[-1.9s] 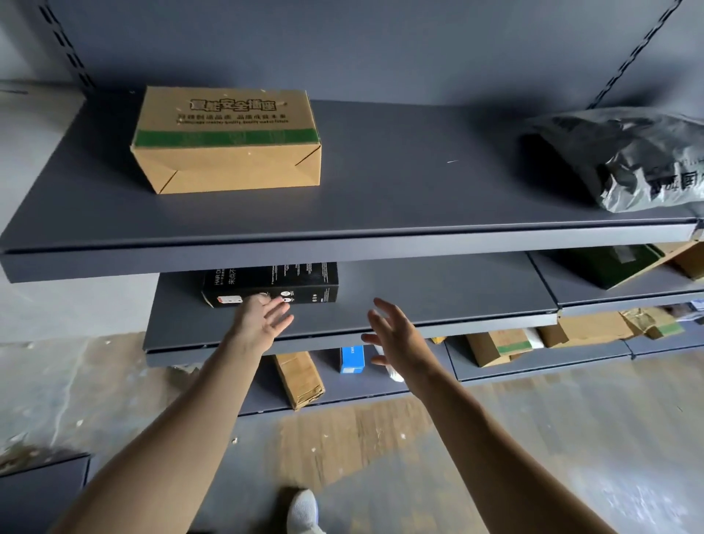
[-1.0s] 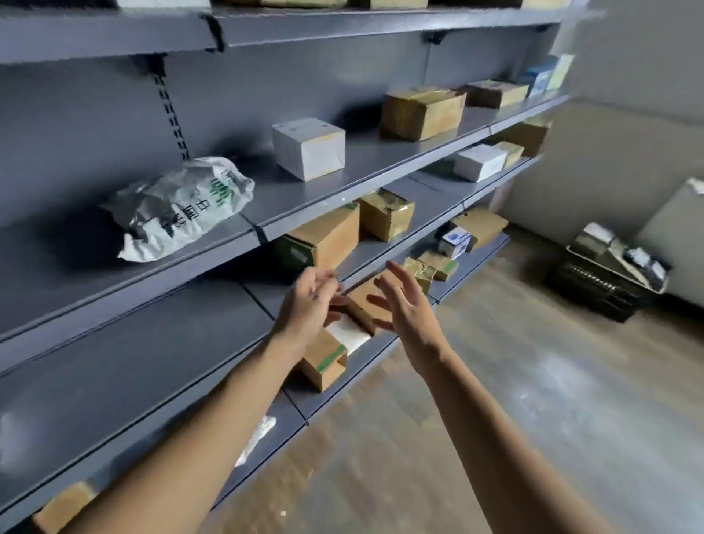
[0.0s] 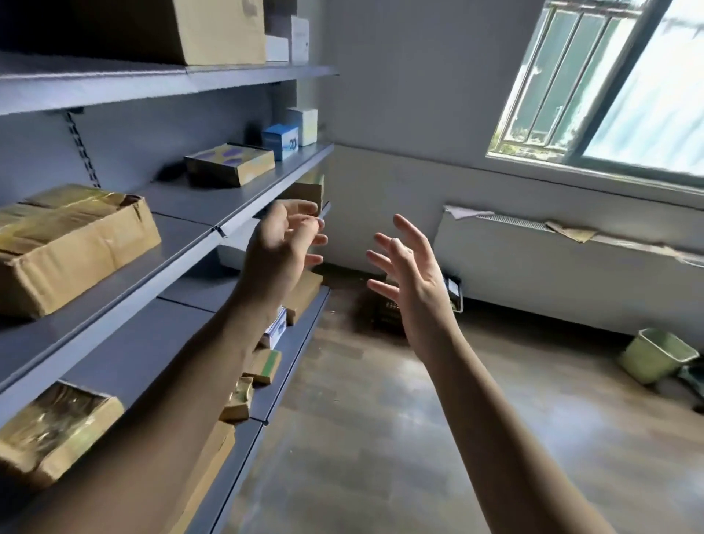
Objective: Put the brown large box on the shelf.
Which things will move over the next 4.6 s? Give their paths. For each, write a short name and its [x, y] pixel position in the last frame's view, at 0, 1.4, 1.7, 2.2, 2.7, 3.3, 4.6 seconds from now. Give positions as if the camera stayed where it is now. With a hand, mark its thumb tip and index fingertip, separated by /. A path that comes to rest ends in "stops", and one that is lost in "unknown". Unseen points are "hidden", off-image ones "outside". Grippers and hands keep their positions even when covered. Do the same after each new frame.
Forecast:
left hand: [309, 219]/[314, 209] [340, 196]/[339, 194] [334, 224]/[335, 221] [317, 270]/[318, 267] [303, 289]/[303, 287] [299, 311]/[296, 297] [298, 297]/[283, 296]
right hand: [387, 235]/[392, 213] [355, 188]/[351, 188] [342, 211]/[337, 211] [323, 258]/[318, 256] [310, 276]/[306, 272] [308, 283]/[305, 280] [320, 270]/[318, 276]

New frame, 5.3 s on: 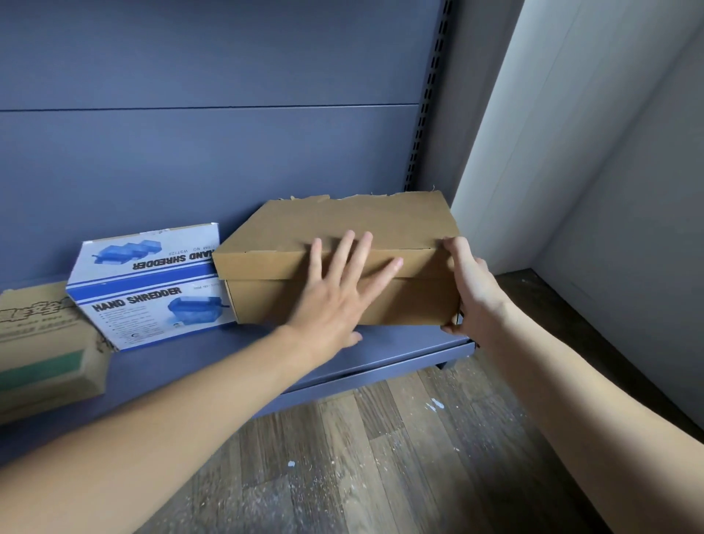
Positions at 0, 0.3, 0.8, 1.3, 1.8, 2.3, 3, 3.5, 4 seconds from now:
large brown box with torn lid: [341, 259] [332, 258] [355, 271] [365, 270] [358, 242] [335, 243] [358, 245] [345, 253] [354, 231]
left hand: [358, 333]/[395, 251] [370, 334]/[425, 257] [354, 325]/[417, 255] [324, 319]/[367, 247] [331, 300]/[321, 172] [263, 285]/[317, 196] [322, 296]/[372, 191] [336, 301]/[368, 199] [326, 300]/[319, 174]
right hand: [449, 240]/[449, 260] [446, 241]/[445, 263] [483, 237]/[457, 259] [470, 227]/[464, 252] [442, 224]/[446, 248] [412, 213]/[427, 191] [444, 208]/[454, 205] [423, 186]/[439, 210] [437, 220]/[442, 210]

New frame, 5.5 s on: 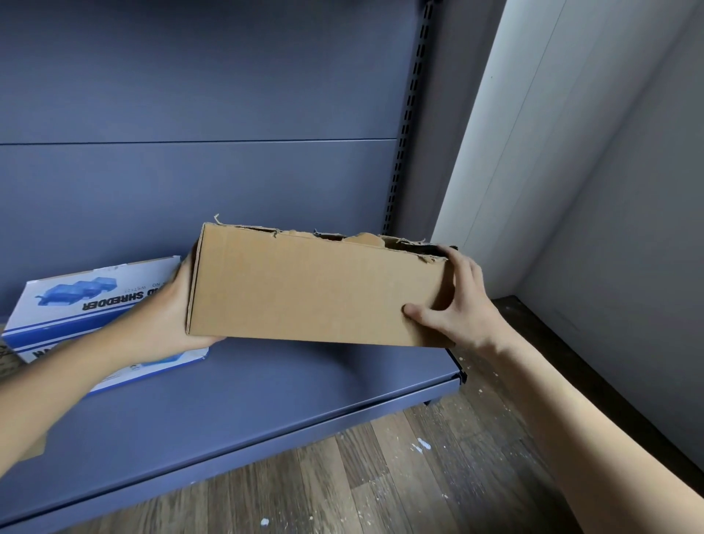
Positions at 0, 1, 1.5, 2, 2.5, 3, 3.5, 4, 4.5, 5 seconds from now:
large brown box with torn lid: [321, 286] [335, 289] [298, 296] [298, 300] [312, 296] [298, 314] [307, 334] [345, 295] [341, 298] [330, 279]
left hand: [229, 338]/[207, 246] [231, 342]/[222, 218] [334, 368]/[389, 248] [316, 359]/[359, 244] [286, 358]/[309, 235] [344, 387]/[385, 272] [358, 431]/[401, 339] [240, 362]/[234, 298] [228, 306]/[223, 267] [197, 230]/[213, 251]
right hand: [406, 312]/[434, 246] [426, 276]/[448, 262] [384, 265]/[408, 247] [434, 236]/[416, 211] [450, 254]/[448, 244] [438, 248]/[419, 266] [422, 292]/[400, 328] [457, 296]/[434, 292] [466, 268]/[422, 282] [448, 270]/[427, 286]

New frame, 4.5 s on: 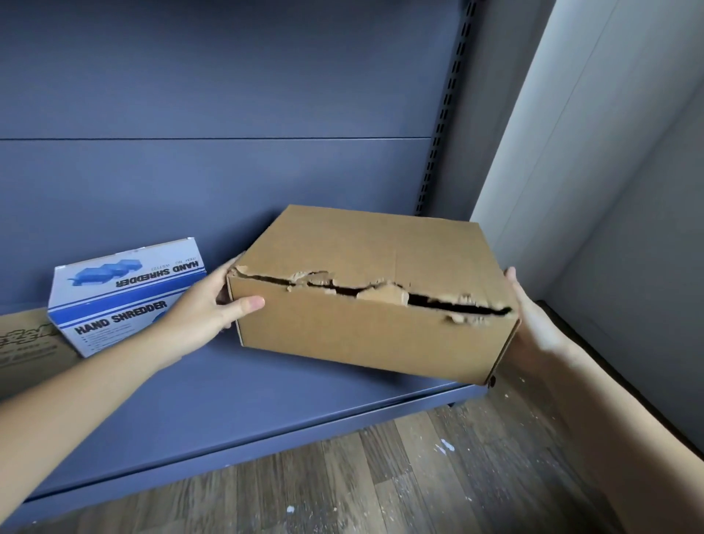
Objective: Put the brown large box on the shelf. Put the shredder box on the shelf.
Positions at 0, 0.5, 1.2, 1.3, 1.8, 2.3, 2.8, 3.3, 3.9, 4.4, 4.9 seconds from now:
large brown box with torn lid: [372, 295] [362, 276] [354, 281] [357, 284] [356, 299] [362, 287] stops
blue and white hand shredder box: [125, 293] [125, 293] [125, 293] [125, 293] [125, 293] [125, 293] [112, 311] [112, 306] [122, 302] [103, 287] [108, 265]
left hand: [266, 298]/[262, 259] [241, 223]/[255, 244] [235, 255]/[242, 249] [238, 282]/[244, 261] [264, 321]/[254, 305] [249, 305]/[252, 297] [54, 316]/[58, 297] [76, 327]/[55, 267] [94, 290]/[82, 259] [39, 246]/[81, 255] [64, 255]/[59, 238]
right hand: [503, 269]/[455, 282] [483, 271]/[461, 286] [477, 243]/[448, 255] [464, 265]/[457, 264] [458, 317]/[456, 311] [394, 307]/[388, 284] [255, 312]/[236, 285] [209, 327]/[208, 289] [222, 320]/[224, 282] [174, 283]/[185, 274] [142, 272]/[194, 239]

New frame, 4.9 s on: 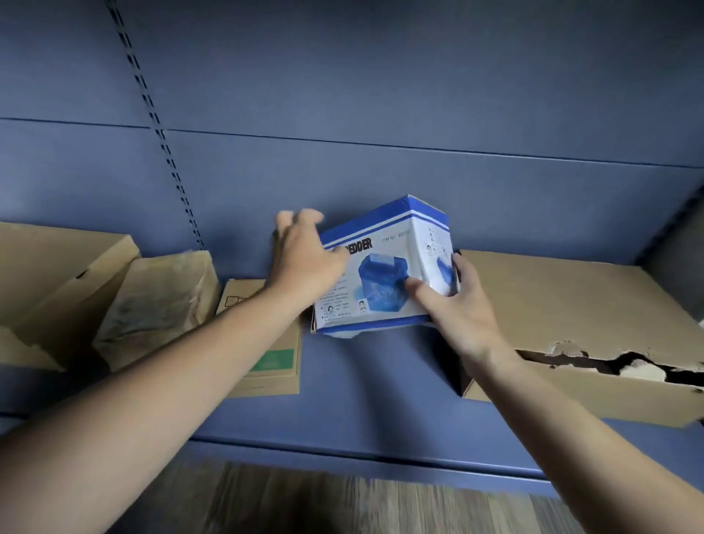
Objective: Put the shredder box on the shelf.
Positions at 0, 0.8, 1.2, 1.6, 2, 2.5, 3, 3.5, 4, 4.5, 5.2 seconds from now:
blue and white hand shredder box: [383, 266] [383, 257] [377, 253] [376, 255] [385, 253] [392, 256] [383, 243] [378, 233] [380, 264] [381, 239] [389, 281]
left hand: [339, 249]/[330, 231] [385, 292]/[378, 264] [400, 276]/[348, 255] [336, 266]/[337, 257] [330, 269]/[345, 254] [368, 265]/[354, 234] [377, 264]/[364, 241] [388, 208]/[348, 226] [330, 228]/[354, 256] [319, 226]/[343, 229] [333, 319]/[338, 245]
right hand: [406, 278]/[440, 251] [412, 278]/[418, 235] [385, 299]/[380, 263] [408, 296]/[442, 258] [439, 274]/[426, 265] [401, 286]/[431, 254] [402, 286]/[421, 227] [378, 299]/[361, 234] [443, 275]/[453, 234] [459, 240]/[443, 236] [434, 274]/[428, 271]

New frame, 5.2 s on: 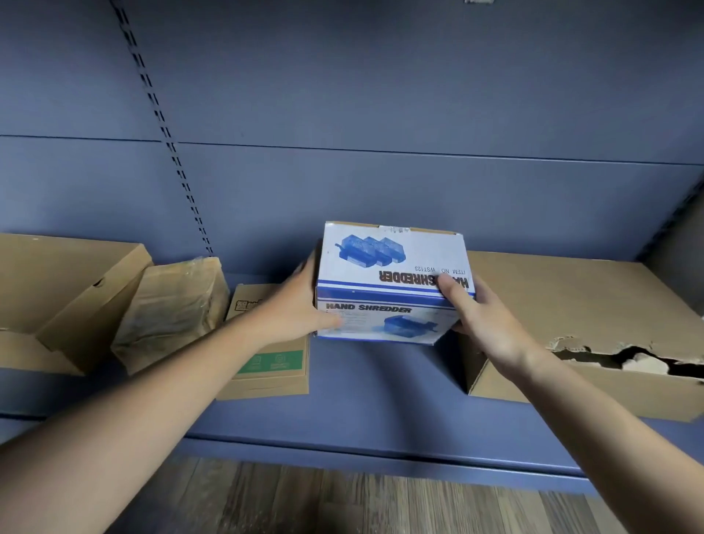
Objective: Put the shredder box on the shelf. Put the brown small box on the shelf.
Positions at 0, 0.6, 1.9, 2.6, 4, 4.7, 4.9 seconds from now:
blue and white hand shredder box: [393, 282] [393, 307] [325, 331] stops
small brown box with green stripe: [266, 347] [266, 347] [213, 335] [209, 263] [238, 221] [267, 223] [273, 217]
left hand: [340, 319]/[343, 248] [340, 321]/[349, 296] [229, 363]/[210, 341] [255, 281]/[227, 247] [260, 247]/[265, 230] [271, 262]/[283, 239] [287, 258]/[281, 227]
right hand: [436, 273]/[430, 271] [425, 302]/[438, 272] [277, 355]/[298, 354] [272, 305]/[298, 294] [325, 279]/[364, 229] [360, 310]/[357, 280] [352, 295]/[361, 271]

